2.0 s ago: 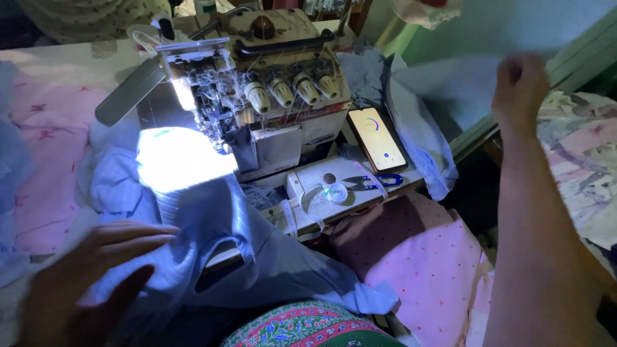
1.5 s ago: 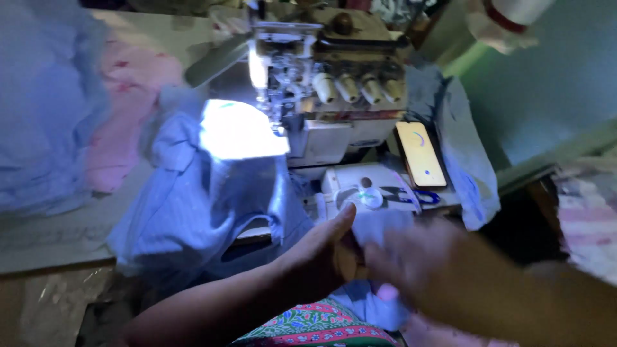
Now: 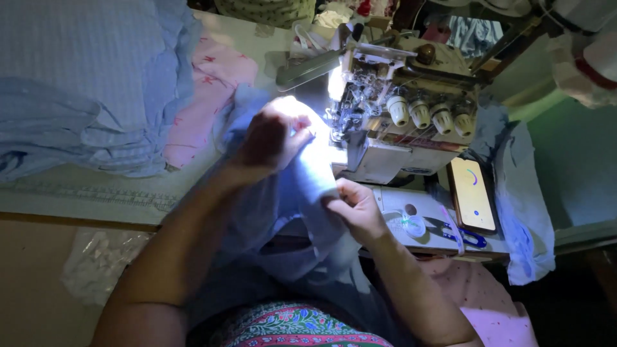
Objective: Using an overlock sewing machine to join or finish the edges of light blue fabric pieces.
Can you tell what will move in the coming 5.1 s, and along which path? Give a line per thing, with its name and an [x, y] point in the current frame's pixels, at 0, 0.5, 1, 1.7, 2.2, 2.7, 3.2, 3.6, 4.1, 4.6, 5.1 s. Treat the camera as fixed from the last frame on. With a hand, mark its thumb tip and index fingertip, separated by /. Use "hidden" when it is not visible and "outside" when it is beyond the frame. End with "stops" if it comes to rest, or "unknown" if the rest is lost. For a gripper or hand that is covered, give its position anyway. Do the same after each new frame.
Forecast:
light blue striped garment: [253, 202] [256, 197] [260, 194] [262, 179] [259, 184] [257, 183] [260, 180] [254, 180] [256, 177] [256, 177] [268, 186]
small light blue fabric piece: [314, 188] [311, 189] [310, 192] [317, 193] [336, 199] [334, 202] [334, 200] [334, 199] [334, 193] [330, 199] [322, 182]
left hand: [314, 129]/[309, 131] [320, 140]/[316, 142] [320, 143]/[318, 148] [325, 175]/[329, 152] [342, 174]/[346, 146] [338, 163]/[348, 151] [340, 179]/[346, 153] [338, 178]/[344, 152] [339, 175]/[344, 159] [343, 184]/[344, 162] [318, 185]/[315, 147]
right hand: [323, 208]/[321, 202] [312, 222]/[311, 222] [309, 218]/[308, 219] [324, 218]/[321, 217] [355, 212]/[350, 211] [344, 213]/[341, 205] [343, 217]/[340, 218] [340, 215]/[339, 218] [343, 214]/[345, 218] [339, 215]/[339, 221] [329, 205]/[336, 201]

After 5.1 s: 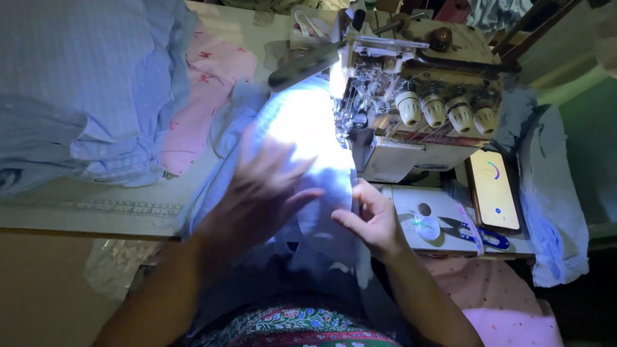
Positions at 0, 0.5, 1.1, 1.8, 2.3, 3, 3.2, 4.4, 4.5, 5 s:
light blue striped garment: [265, 198] [245, 185] [239, 179] [239, 173] [257, 192] [239, 172] [235, 170] [237, 169] [235, 165] [256, 198]
small light blue fabric piece: [326, 188] [315, 191] [321, 201] [320, 198] [321, 199] [323, 201] [322, 203] [325, 199] [326, 201] [318, 186]
left hand: [319, 195]/[314, 154] [162, 81]/[160, 71] [333, 163]/[334, 157] [333, 152]/[330, 147] [332, 147]/[329, 142] [330, 166]/[335, 157] [331, 165]/[336, 153] [329, 150]/[334, 145] [328, 160]/[332, 156] [316, 146]/[324, 137]
right hand: [333, 212]/[342, 208] [335, 211]/[339, 211] [329, 219]/[332, 227] [331, 218]/[336, 226] [331, 216]/[335, 224] [334, 216]/[335, 222] [336, 213]/[335, 218] [339, 210]/[344, 214] [340, 209]/[344, 213] [332, 190]/[334, 191]

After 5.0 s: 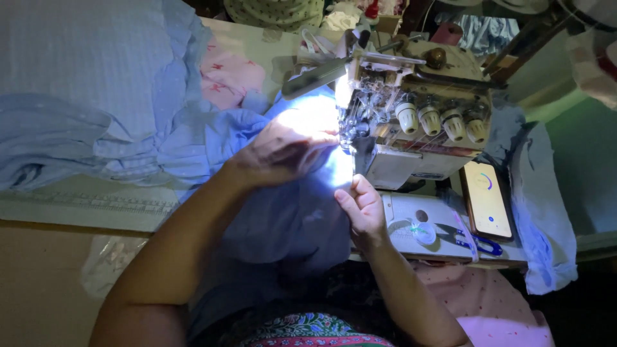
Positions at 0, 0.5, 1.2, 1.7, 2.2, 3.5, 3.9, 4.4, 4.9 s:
light blue striped garment: [265, 198] [244, 194] [251, 176] [248, 162] [255, 170] [244, 171] [246, 172] [253, 182] [252, 181]
small light blue fabric piece: [323, 188] [323, 179] [326, 193] [327, 186] [334, 192] [332, 192] [337, 191] hidden hidden
left hand: [322, 151]/[330, 143] [186, 139]/[185, 134] [336, 161]/[335, 160] [335, 149]/[337, 145] [333, 163]/[338, 164] [330, 155]/[335, 152] [339, 151]/[341, 148] [328, 168]/[341, 162] [346, 180]/[348, 160]
right hand: [335, 193]/[337, 194] [333, 215]/[346, 221] [330, 221]/[338, 223] [337, 214]/[337, 225] [336, 212]/[336, 222] [336, 219]/[343, 229] [340, 218]/[344, 213] [342, 232]/[344, 224] [345, 237]/[343, 237]

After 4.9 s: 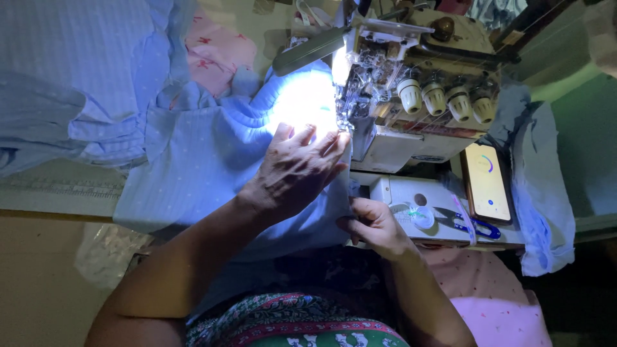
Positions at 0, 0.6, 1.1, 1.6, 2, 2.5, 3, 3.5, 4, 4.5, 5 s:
light blue striped garment: [241, 164] [238, 164] [239, 161] [241, 157] [239, 158] [241, 158] [242, 156] [245, 152] [253, 164] [241, 168] [234, 193]
left hand: [341, 162]/[343, 141] [325, 162]/[340, 146] [337, 158]/[342, 149] [337, 148]/[342, 142] [338, 152]/[343, 145] [341, 146]/[343, 140] [338, 155]/[344, 151] [337, 156]/[343, 141] [321, 116]/[313, 95] [349, 227]/[355, 212] [150, 189]/[142, 191]
right hand: [340, 222]/[338, 222] [339, 206]/[337, 203] [338, 205]/[335, 202] [334, 193]/[331, 188] [336, 202]/[333, 195] [330, 195]/[326, 188] [337, 196]/[332, 191] [327, 190]/[318, 189] [296, 180]/[288, 180] [361, 173]/[341, 169] [347, 208]/[352, 192]

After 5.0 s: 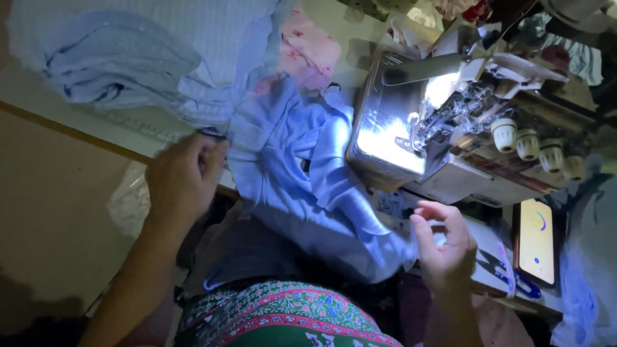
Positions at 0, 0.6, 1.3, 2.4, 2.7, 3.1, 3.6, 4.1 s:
light blue striped garment: [304, 178] [271, 187] [286, 230] [283, 210] [291, 222] [351, 215] [337, 176] [310, 170]
left hand: [231, 154]/[222, 154] [158, 159]/[161, 168] [161, 177]/[170, 179] [246, 131]/[260, 121] [219, 142]/[227, 123] unknown
right hand: [407, 222]/[413, 209] [376, 199]/[368, 195] [396, 267]/[424, 262] [371, 228]/[371, 222] [399, 229]/[396, 233] [539, 246]/[518, 256] [433, 86]/[437, 76] [421, 180]/[433, 203]

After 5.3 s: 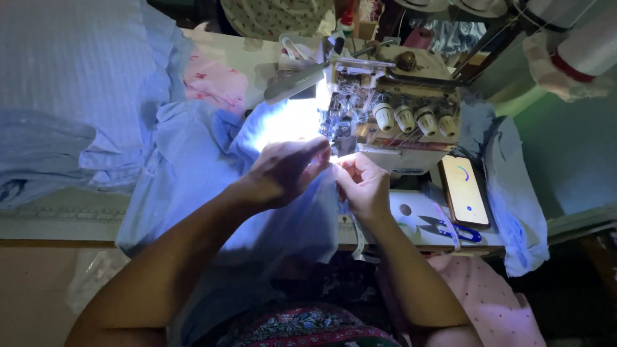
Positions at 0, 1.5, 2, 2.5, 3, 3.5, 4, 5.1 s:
light blue striped garment: [236, 183] [240, 179] [243, 177] [240, 177] [239, 183] [251, 199] [251, 204] [260, 235]
left hand: [322, 166]/[325, 161] [334, 154]/[334, 154] [332, 156]/[333, 148] [341, 183]/[342, 160] [324, 168]/[341, 151] [163, 161]/[157, 159] [282, 302]/[282, 284] outside/[307, 343]
right hand: [335, 167]/[334, 170] [337, 213]/[347, 218] [334, 222]/[340, 219] [324, 216]/[330, 201] [319, 222]/[324, 219] [314, 265]/[305, 248] [309, 275]/[321, 267] [331, 344]/[342, 319]

